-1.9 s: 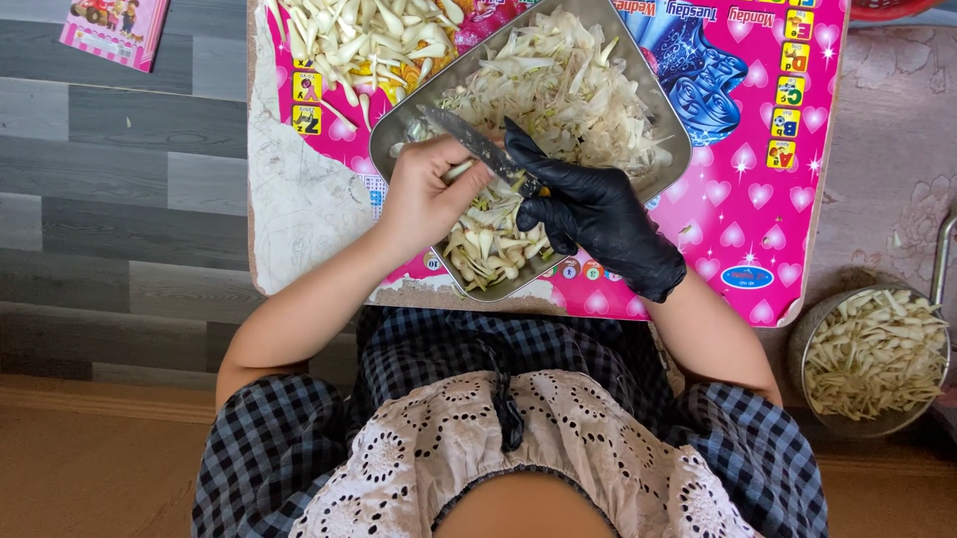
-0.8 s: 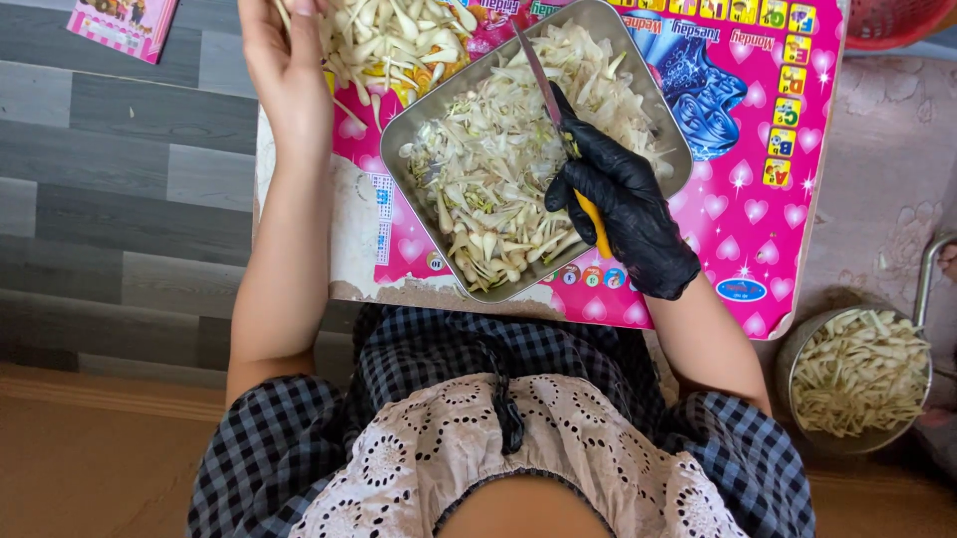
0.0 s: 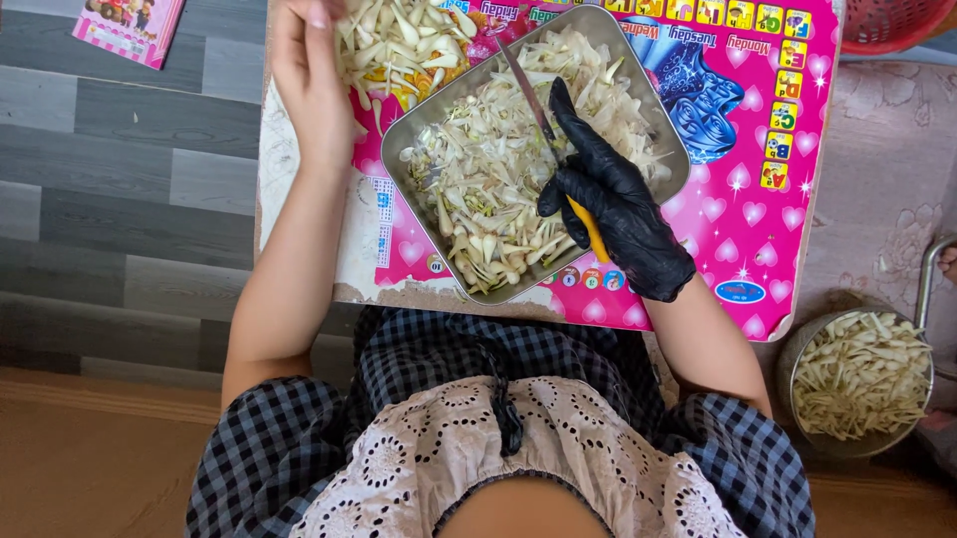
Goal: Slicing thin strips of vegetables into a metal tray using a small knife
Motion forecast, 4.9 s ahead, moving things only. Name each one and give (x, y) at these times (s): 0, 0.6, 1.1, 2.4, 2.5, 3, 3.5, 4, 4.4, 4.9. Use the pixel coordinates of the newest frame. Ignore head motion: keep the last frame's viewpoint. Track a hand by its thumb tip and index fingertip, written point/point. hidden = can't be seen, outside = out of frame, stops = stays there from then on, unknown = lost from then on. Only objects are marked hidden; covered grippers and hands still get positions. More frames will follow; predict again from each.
small knife with yellow handle: (556, 149) (554, 152) (556, 149) (541, 167) (538, 175) (542, 175) (542, 181) (541, 175) (553, 155) (552, 184)
small white scallion bulb: hidden hidden (440, 224) (511, 130) (512, 119) (509, 140) (513, 147) (519, 162) (543, 171) (524, 143)
left hand: (314, 10)/(336, 29) (478, 186)/(484, 189) (436, 217)/(437, 216) (513, 137)/(518, 103) (511, 132)/(515, 104) (510, 147)/(488, 155) (508, 153)/(514, 145) (521, 164)/(515, 164) (540, 175)/(540, 172) (512, 148)/(531, 123)
right hand: (561, 171)/(560, 96) (559, 171)/(555, 101) (556, 168)/(541, 125) (539, 198)/(535, 124) (535, 203)/(532, 124) (540, 202)/(537, 124) (534, 207)/(532, 137) (528, 202)/(531, 147) (554, 177)/(545, 121) (556, 191)/(558, 118)

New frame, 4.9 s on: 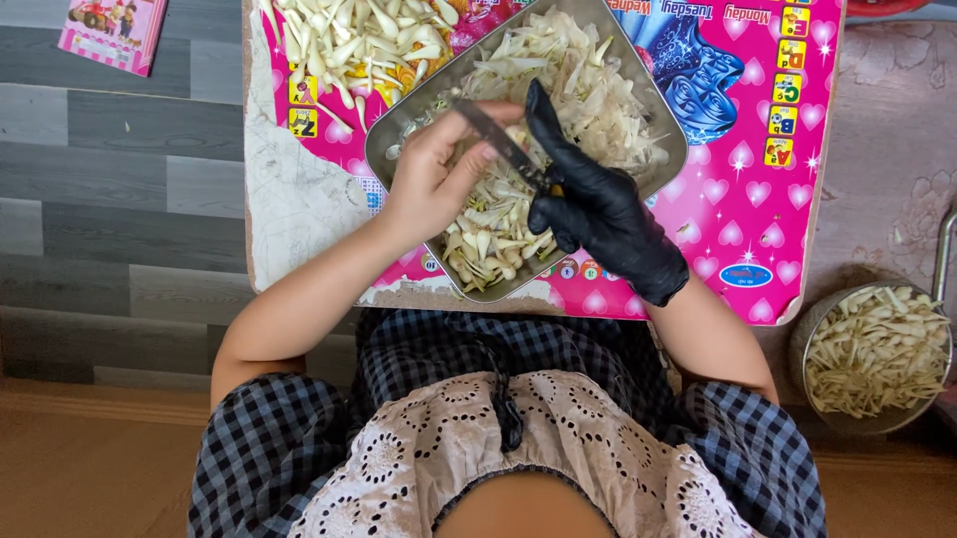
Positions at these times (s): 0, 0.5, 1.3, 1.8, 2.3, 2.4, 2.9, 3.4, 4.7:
small knife with yellow handle: (538, 179) (534, 185) (528, 204) (528, 172) (535, 200) (533, 202) (533, 183) (543, 170) (527, 180)
small white scallion bulb: (508, 138) (507, 147) (501, 176) (517, 190) (507, 169) (505, 170) (503, 173) (497, 156) (501, 183)
left hand: (496, 143)/(514, 116) (502, 151)/(514, 130) (494, 168)/(523, 168) (506, 189)/(518, 197) (502, 175)/(517, 163) (507, 179)/(514, 166) (507, 187)/(513, 166) (501, 173)/(507, 156) (503, 193)/(516, 187)
right hand: (544, 187)/(541, 110) (525, 210)/(524, 133) (533, 217)/(528, 165) (546, 200)/(544, 155) (547, 220)/(527, 153) (548, 222)/(525, 161) (542, 202)/(522, 154) (556, 188)/(536, 109) (530, 207)/(519, 162)

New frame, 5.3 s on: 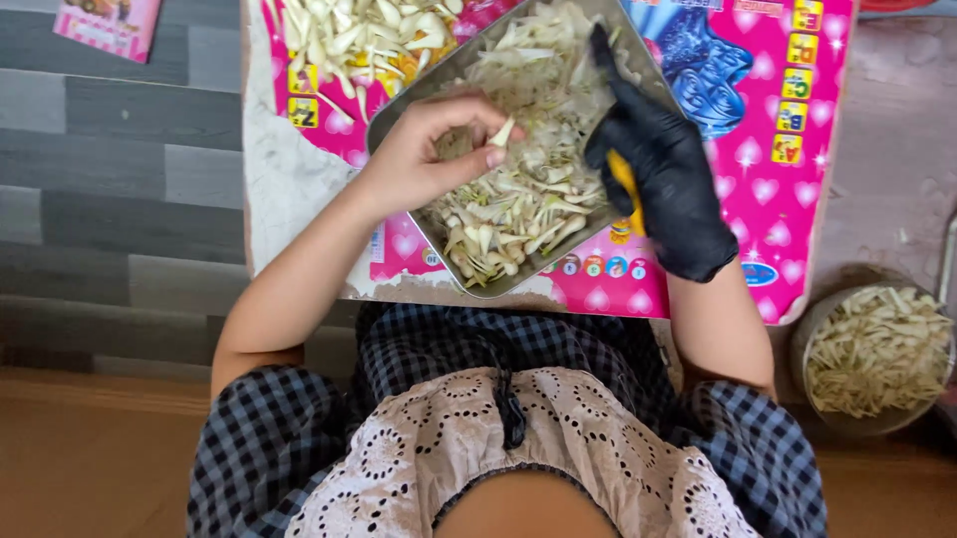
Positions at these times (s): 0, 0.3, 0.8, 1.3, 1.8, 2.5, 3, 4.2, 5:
small knife with yellow handle: (612, 138) (574, 138) (541, 167) (537, 162) (557, 161) (547, 168) (552, 165) (537, 169) (572, 134)
small white scallion bulb: (501, 134) (501, 135) (496, 146) (506, 167) (503, 140) (503, 145) (503, 145) (504, 138) (482, 113)
left hand: (508, 154)/(517, 138) (509, 156)/(507, 137) (514, 160)/(501, 139) (506, 154)/(518, 161) (517, 163)/(499, 145) (519, 164)/(501, 147) (521, 169)/(498, 145) (515, 156)/(500, 134) (486, 122)/(480, 100)
right hand: (600, 122)/(602, 51) (571, 154)/(560, 71) (552, 187)/(529, 110) (538, 180)/(524, 122) (562, 176)/(517, 114) (554, 182)/(513, 125) (558, 176)/(514, 118) (540, 179)/(507, 123) (573, 150)/(559, 78)

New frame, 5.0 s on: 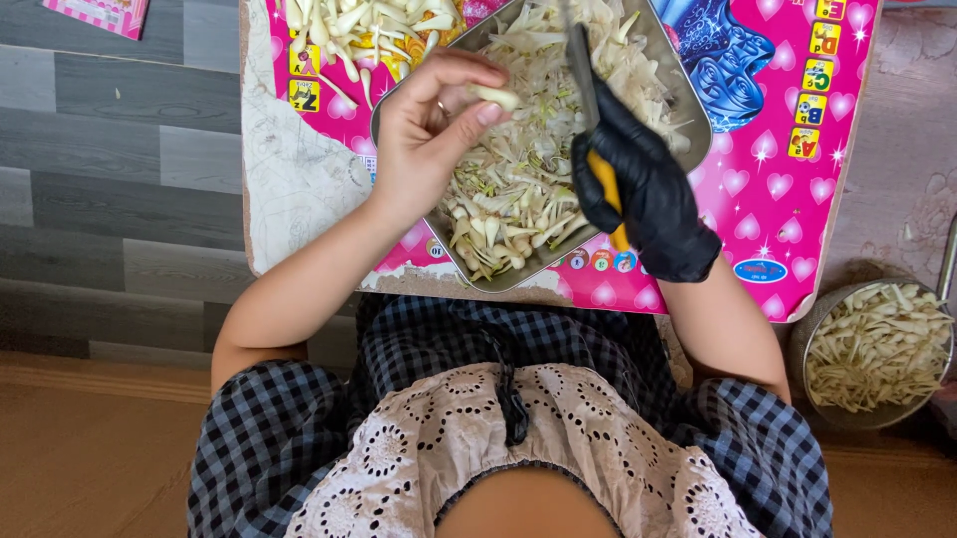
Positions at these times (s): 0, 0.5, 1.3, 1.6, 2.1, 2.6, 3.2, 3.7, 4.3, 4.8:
small knife with yellow handle: (591, 123) (548, 157) (548, 165) (561, 166) (545, 185) (556, 161) (563, 159) (598, 122) (538, 147) (588, 151)
small white scallion bulb: (498, 99) (508, 126) (508, 124) (503, 119) (501, 124) (508, 110) (511, 107) (506, 83) (518, 103) (512, 95)
left hand: (501, 108)/(497, 85) (514, 133)/(497, 111) (518, 144)/(516, 113) (522, 141)/(517, 119) (520, 149)/(494, 121) (525, 138)/(513, 93) (502, 108)/(509, 93) (490, 92)/(487, 87) (499, 112)/(492, 111) (505, 115)/(498, 93)
right hand: (592, 139)/(578, 63) (551, 179)/(530, 90) (558, 181)/(534, 114) (563, 160)/(545, 89) (545, 184)/(516, 101) (562, 157)/(537, 82) (566, 155)/(543, 77) (595, 116)/(597, 40) (540, 172)/(549, 85) (581, 147)/(574, 54)

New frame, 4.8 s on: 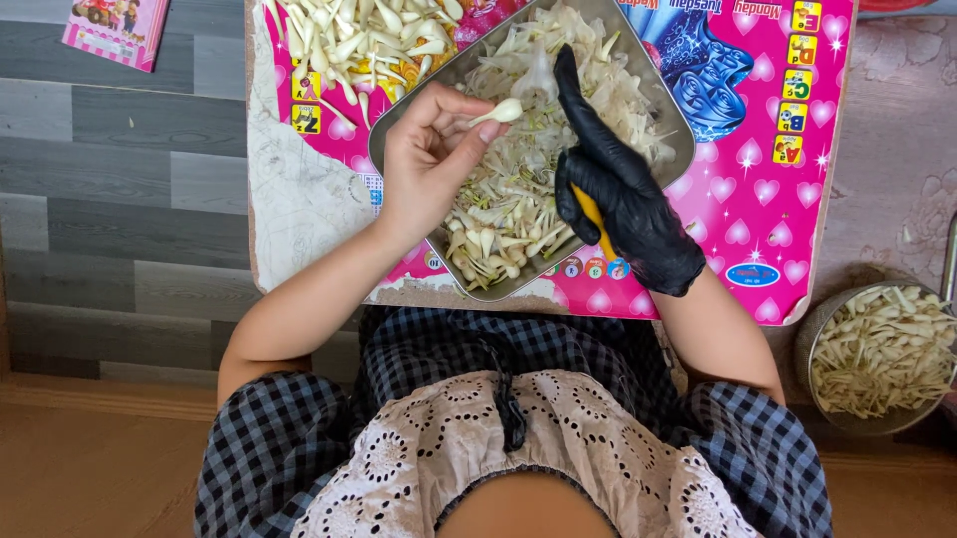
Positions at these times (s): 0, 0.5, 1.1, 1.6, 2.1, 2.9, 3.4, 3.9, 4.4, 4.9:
small knife with yellow handle: (573, 161) (548, 165) (525, 197) (528, 184) (555, 177) (622, 117) (632, 109) (622, 117) stops
small white scallion bulb: (501, 112) (489, 116) (479, 120) (488, 127) (495, 133) hidden hidden hidden hidden hidden
left hand: (495, 131)/(487, 110) (493, 133)/(478, 95) (491, 123)/(482, 106) (490, 139)/(485, 117) (493, 132)/(510, 112) (521, 172)/(543, 164) (322, 41)/(322, 68) (251, 20)/outside (348, 74)/(371, 73) (528, 230)/(551, 221)
right hand: (565, 157)/(557, 73) (552, 184)/(531, 121) (532, 209)/(522, 118) (539, 200)/(513, 123) (558, 185)/(537, 109) (618, 122)/(609, 44) (628, 117)/(616, 40) (620, 120)/(599, 61) (617, 125)/(600, 71) (612, 122)/(591, 56)

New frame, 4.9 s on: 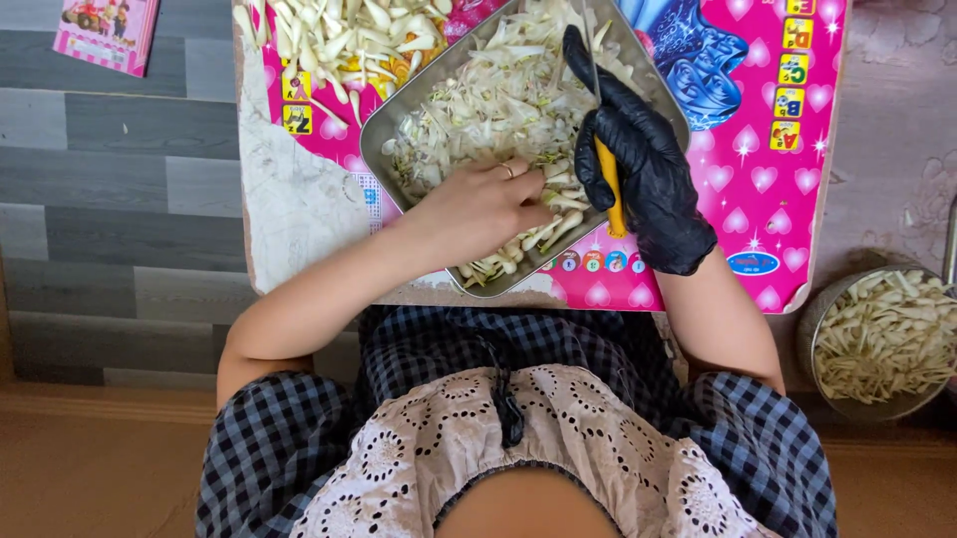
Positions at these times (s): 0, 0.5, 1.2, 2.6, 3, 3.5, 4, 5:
small knife with yellow handle: (600, 112) (596, 109) (524, 161) (528, 158) (528, 159) (521, 161) (525, 153) (540, 148)
left hand: (519, 226)/(541, 217) (531, 174)/(514, 174) (490, 121)/(505, 92) (488, 126)/(499, 105) (478, 128)/(483, 99) (487, 124)/(477, 104) (489, 124)/(469, 114) (490, 120)/(476, 106)
right hand: (595, 115)/(574, 49) (592, 118)/(569, 52) (523, 184)/(534, 88) (531, 181)/(530, 91) (530, 183)/(515, 111) (527, 188)/(527, 95) (533, 179)/(517, 105) (543, 163)/(539, 73)

